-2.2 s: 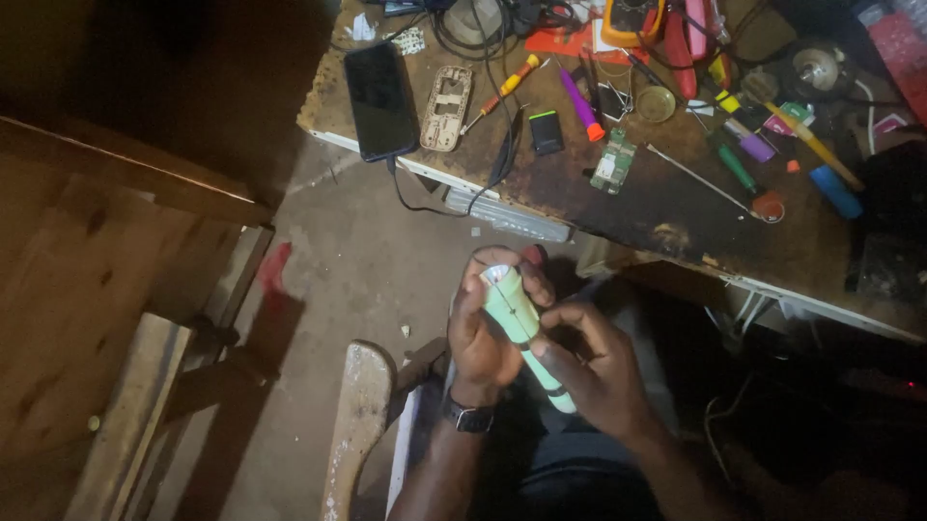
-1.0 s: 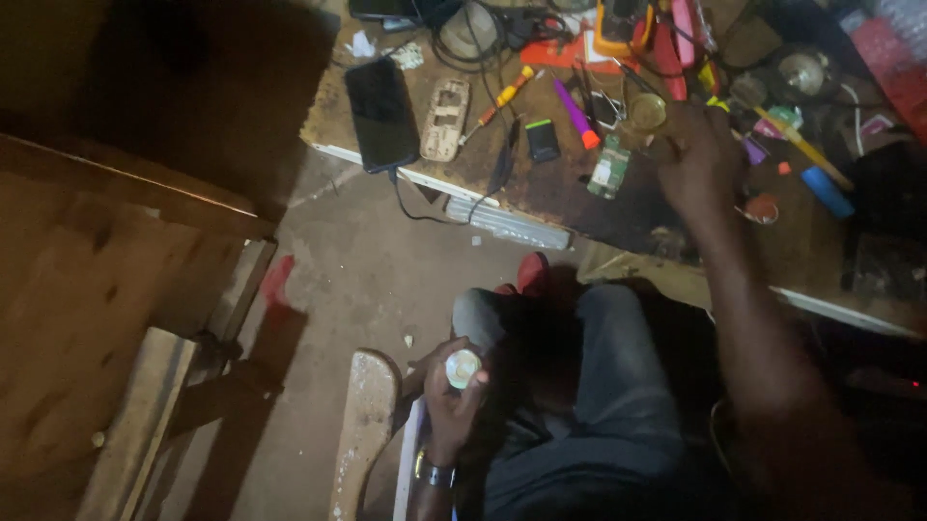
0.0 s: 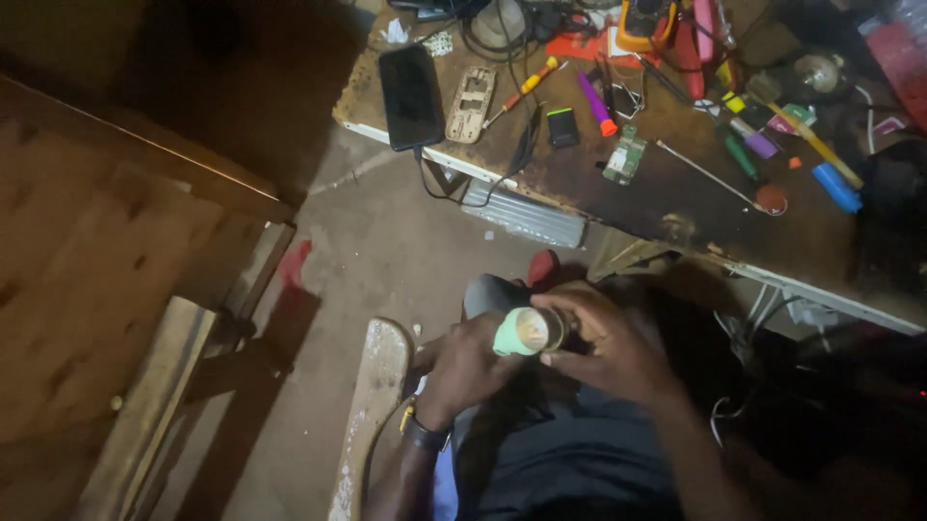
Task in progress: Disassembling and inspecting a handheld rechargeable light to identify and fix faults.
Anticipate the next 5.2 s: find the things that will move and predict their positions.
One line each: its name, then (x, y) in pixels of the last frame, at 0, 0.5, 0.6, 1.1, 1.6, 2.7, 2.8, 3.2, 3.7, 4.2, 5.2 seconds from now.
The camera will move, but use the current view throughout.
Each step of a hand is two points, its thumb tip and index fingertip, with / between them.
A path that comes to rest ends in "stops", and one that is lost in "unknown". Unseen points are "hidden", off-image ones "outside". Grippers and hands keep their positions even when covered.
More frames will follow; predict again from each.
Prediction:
mint green flashlight: (507, 337) (513, 347) (516, 349) (530, 349) (526, 349) (549, 354) (551, 355) (559, 356) (549, 347) (546, 352) (543, 377)
copper-rimmed flashlight lens cap: (545, 329) (550, 347) (552, 350) (566, 348) (563, 350) (589, 354) (589, 353) (595, 356) (584, 346) (580, 357) (575, 397)
left hand: (525, 346)/(514, 331) (497, 373)/(499, 340) (492, 361)/(497, 343) (506, 358)/(506, 354) (506, 360)/(504, 355) (529, 361)/(536, 353) (532, 364)/(535, 357) (540, 355)/(545, 357) (530, 359)/(529, 349) (525, 349)/(525, 349) (529, 373)/(524, 363)
right hand: (541, 358)/(535, 298) (545, 374)/(535, 318) (547, 375)/(537, 321) (565, 372)/(554, 316) (561, 380)/(557, 317) (599, 325)/(606, 371) (607, 316)/(605, 354) (597, 335)/(604, 360) (604, 338)/(594, 333) (579, 381)/(564, 324) (587, 386)/(555, 347)

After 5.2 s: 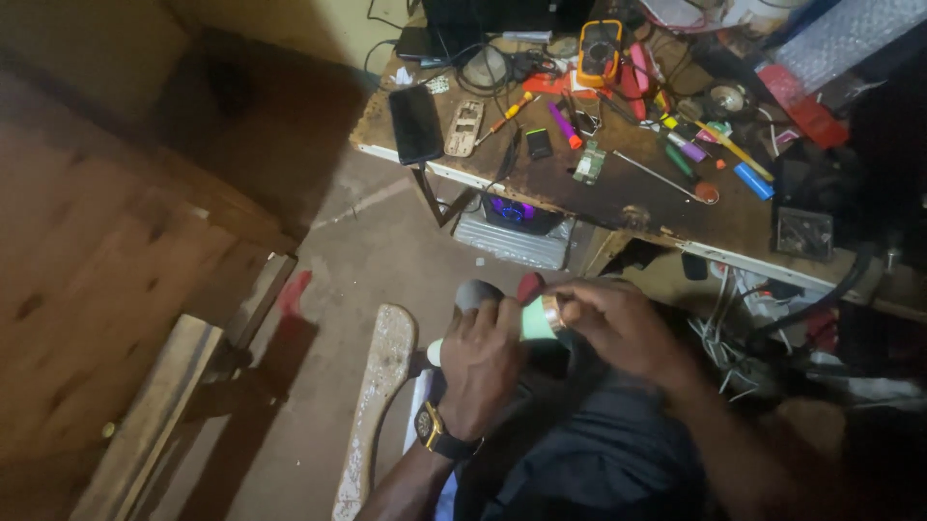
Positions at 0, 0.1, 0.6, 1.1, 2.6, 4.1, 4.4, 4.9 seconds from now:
mint green flashlight: (529, 321) (522, 317) (504, 316) (467, 217) outside outside outside outside
copper-rimmed flashlight lens cap: (553, 314) (549, 308) (528, 308) (482, 193) outside outside outside outside
left hand: (518, 329)/(514, 320) (512, 326)/(505, 315) (497, 320)/(492, 314) (495, 226)/(488, 195) outside outside outside outside
right hand: (562, 306)/(537, 293) (557, 345)/(536, 270) (514, 322)/(506, 276) (485, 189)/(474, 185) outside outside outside outside

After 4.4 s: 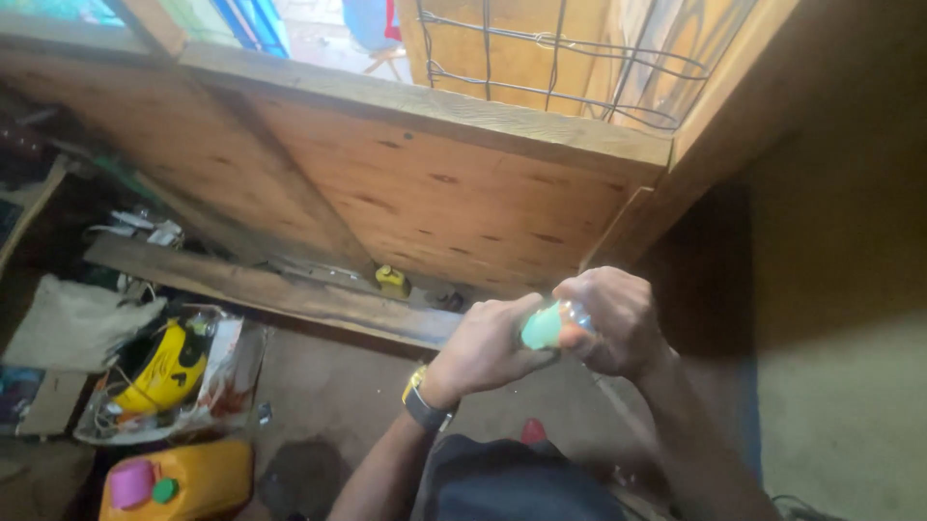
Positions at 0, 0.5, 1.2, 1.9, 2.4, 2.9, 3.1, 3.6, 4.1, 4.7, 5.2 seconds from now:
mint green flashlight: (539, 330) (551, 304) (444, 300) (180, 332) (67, 380) outside outside outside outside (61, 205) (127, 143)
copper-rimmed flashlight lens cap: (575, 320) (528, 295) (463, 260) hidden hidden outside outside outside outside outside (93, 91)
left hand: (553, 356)/(539, 326) (567, 319)/(551, 300) (476, 320)/(457, 306) (64, 375)/(143, 363) outside/(50, 424) outside outside outside outside (141, 229)/(135, 238) (166, 168)/(222, 146)
right hand: (560, 351)/(554, 297) (571, 283)/(559, 274) (459, 276)/(447, 252) (219, 272)/(225, 290) (80, 304)/(113, 334) outside outside outside outside outside (65, 113)/(84, 108)

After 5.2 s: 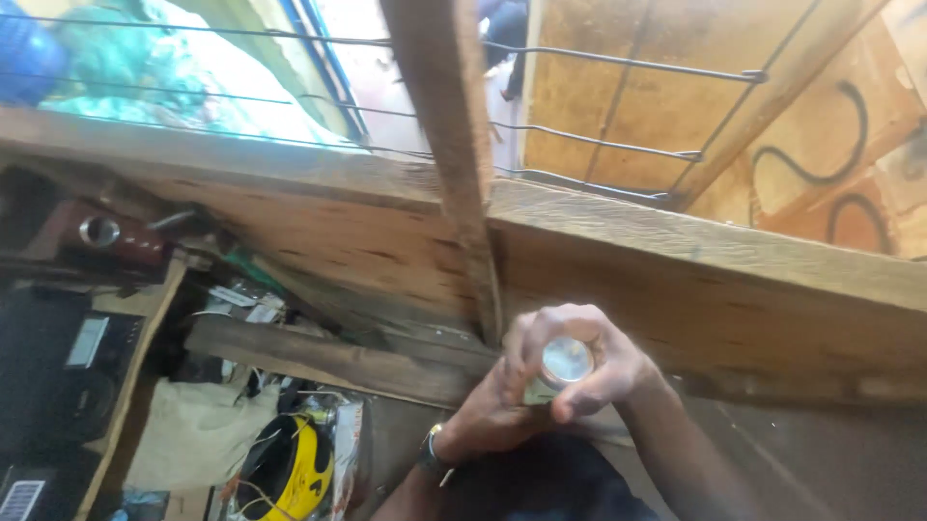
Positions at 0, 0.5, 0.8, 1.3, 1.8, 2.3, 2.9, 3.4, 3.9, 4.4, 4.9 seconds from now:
mint green flashlight: (539, 389) (584, 336) (593, 330) (609, 318) (603, 301) hidden hidden hidden (640, 296) (644, 281) (654, 287)
copper-rimmed flashlight lens cap: (566, 359) (630, 311) (643, 302) (675, 284) (668, 269) (672, 288) (673, 299) (660, 310) (745, 261) (752, 261) (755, 260)
left hand: (577, 411)/(579, 335) (581, 343)/(568, 355) (594, 342)/(568, 355) (637, 328)/(630, 313) (608, 301)/(605, 304) (598, 333)/(595, 342) (611, 349)/(605, 357) (601, 341)/(595, 351) (567, 311)/(580, 315) (551, 299)/(569, 306) (567, 327)/(563, 302)
right hand: (563, 417)/(532, 374) (588, 329)/(598, 325) (601, 327)/(607, 319) (653, 337)/(630, 280) (628, 286)/(628, 257) (618, 304)/(632, 293) (638, 325)/(637, 322) (611, 322)/(626, 321) (720, 272)/(719, 253) (742, 241)/(709, 234) (773, 241)/(724, 242)

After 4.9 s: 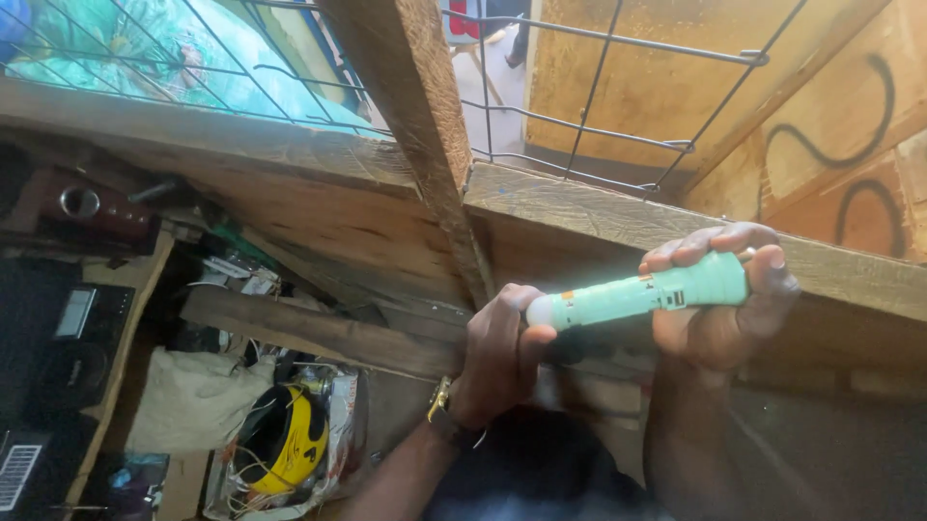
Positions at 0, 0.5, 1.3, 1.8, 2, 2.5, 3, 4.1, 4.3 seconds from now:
mint green flashlight: (637, 294) (579, 316) (526, 347) (519, 352) (536, 343) (543, 365) (514, 379) (259, 502) outside
copper-rimmed flashlight lens cap: (749, 269) (675, 293) (610, 359) (611, 331) (623, 331) (645, 384) (580, 376) outside outside
left hand: (540, 334)/(542, 302) (471, 335)/(506, 321) (439, 313)/(479, 347) (428, 358)/(455, 359) (459, 340)/(474, 354) (461, 322)/(504, 361) (472, 381)/(495, 371) (285, 476)/(306, 438) outside/(284, 441)
right hand: (771, 250)/(716, 247) (684, 303)/(624, 280) (560, 394)/(558, 333) (581, 320)/(557, 326) (591, 328)/(568, 307) (612, 401)/(622, 362) (553, 376)/(562, 350) outside/(212, 505) outside

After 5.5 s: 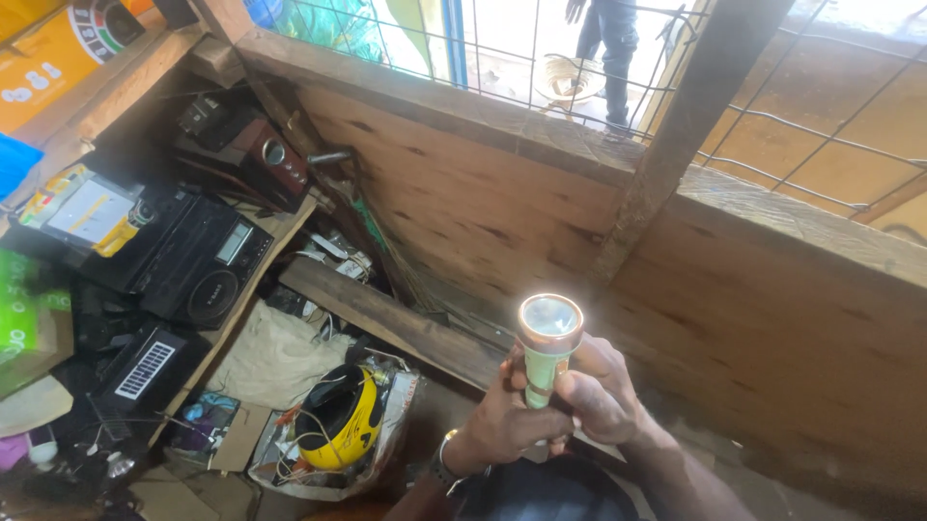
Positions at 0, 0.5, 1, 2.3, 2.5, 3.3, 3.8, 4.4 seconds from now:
mint green flashlight: (542, 369) (554, 411) (547, 388) (553, 370) (559, 366) (559, 346) (547, 359) (450, 410)
copper-rimmed flashlight lens cap: (550, 318) (571, 379) (575, 404) (577, 353) (585, 347) (578, 303) (570, 320) (483, 425)
left hand: (577, 424)/(563, 435) (590, 441)/(575, 375) (567, 349)/(575, 348) (587, 377)/(571, 321) (593, 379)/(578, 319) (588, 360)/(565, 355) (576, 374)/(556, 342) (483, 393)/(490, 378)
right hand: (562, 379)/(518, 367) (603, 433)/(529, 401) (575, 443)/(531, 361) (586, 384)/(539, 336) (591, 379)/(544, 337) (581, 353)/(540, 338) (571, 372)/(532, 326) (458, 461)/(419, 402)

